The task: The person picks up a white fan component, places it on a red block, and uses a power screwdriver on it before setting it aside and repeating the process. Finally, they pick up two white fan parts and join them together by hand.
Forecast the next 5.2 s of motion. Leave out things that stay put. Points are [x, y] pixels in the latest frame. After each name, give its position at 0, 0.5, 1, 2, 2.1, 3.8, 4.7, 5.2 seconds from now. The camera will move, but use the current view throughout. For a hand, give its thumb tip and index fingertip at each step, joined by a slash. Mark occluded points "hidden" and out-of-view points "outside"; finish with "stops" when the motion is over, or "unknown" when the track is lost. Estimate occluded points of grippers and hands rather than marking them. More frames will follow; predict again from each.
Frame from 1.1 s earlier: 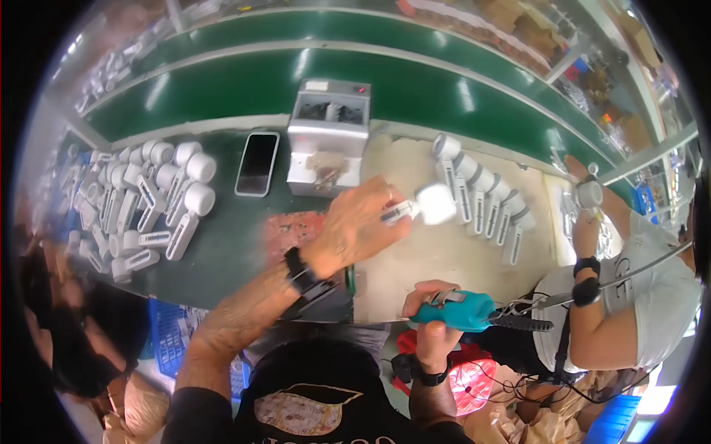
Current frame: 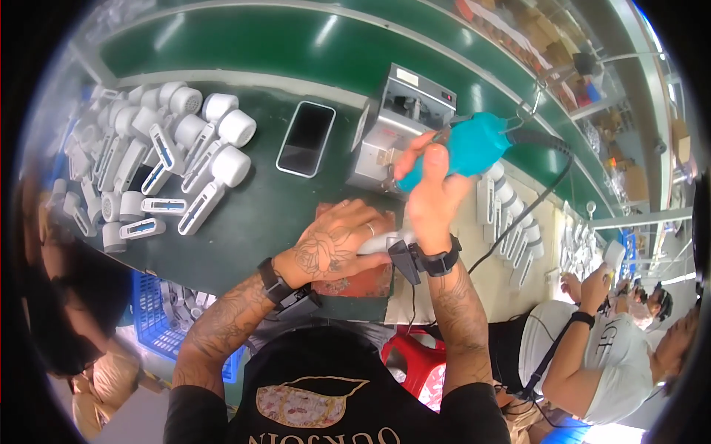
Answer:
teal power screwdriver: [461, 151] [485, 224] [472, 221] [483, 243] [483, 244] [477, 301] [495, 317] [501, 288]
white handheld fan body: [487, 189] [487, 189] [487, 189] [487, 189] [487, 189] [487, 189] [492, 198] [400, 239]
left hand: [384, 259]/[392, 227] [386, 260]/[392, 228] [387, 258]/[393, 226] [380, 250]/[390, 223] [380, 250]/[391, 222] [81, 186]/[76, 168] [489, 210]/[474, 198] [391, 253]/[396, 235]
right hand: [437, 143]/[419, 144] [471, 228]/[443, 201] [448, 220]/[430, 208] [479, 248]/[450, 213] [477, 248]/[448, 215] [467, 316]/[450, 265] [478, 323]/[468, 287] [496, 293]/[475, 248]

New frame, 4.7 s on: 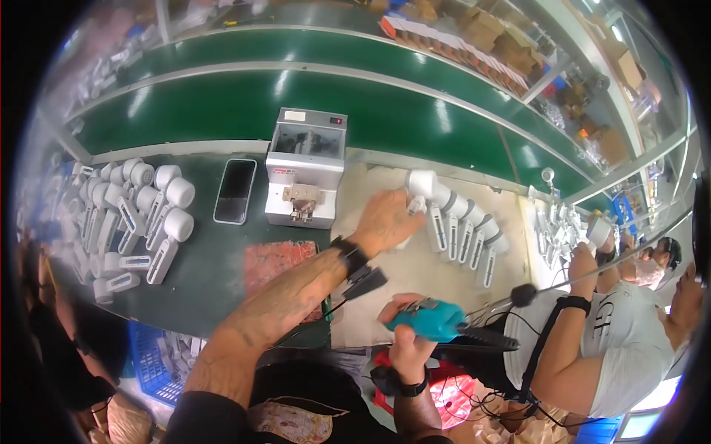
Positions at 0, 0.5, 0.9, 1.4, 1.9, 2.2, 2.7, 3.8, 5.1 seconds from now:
teal power screwdriver: [428, 322] [407, 289] [373, 233] [340, 232] [347, 167] [337, 164] [340, 156] [351, 210] [361, 237]
white handheld fan body: [418, 201] [315, 262] [313, 269] [311, 272] [312, 258] stops
left hand: [417, 213]/[402, 207] [310, 277]/[310, 260] [309, 282]/[308, 262] [307, 285]/[306, 264] [305, 269]/[306, 245] [307, 274]/[307, 248] [305, 272]/[306, 246] [307, 272]/[307, 248] [300, 268]/[305, 247]
right hand: [398, 331]/[397, 296] [388, 295]/[380, 254] [363, 235]/[342, 212] [323, 243]/[314, 211] [320, 159]/[314, 158] [307, 162]/[304, 166] [310, 154]/[307, 156] [318, 213]/[322, 214] [332, 241]/[333, 223]

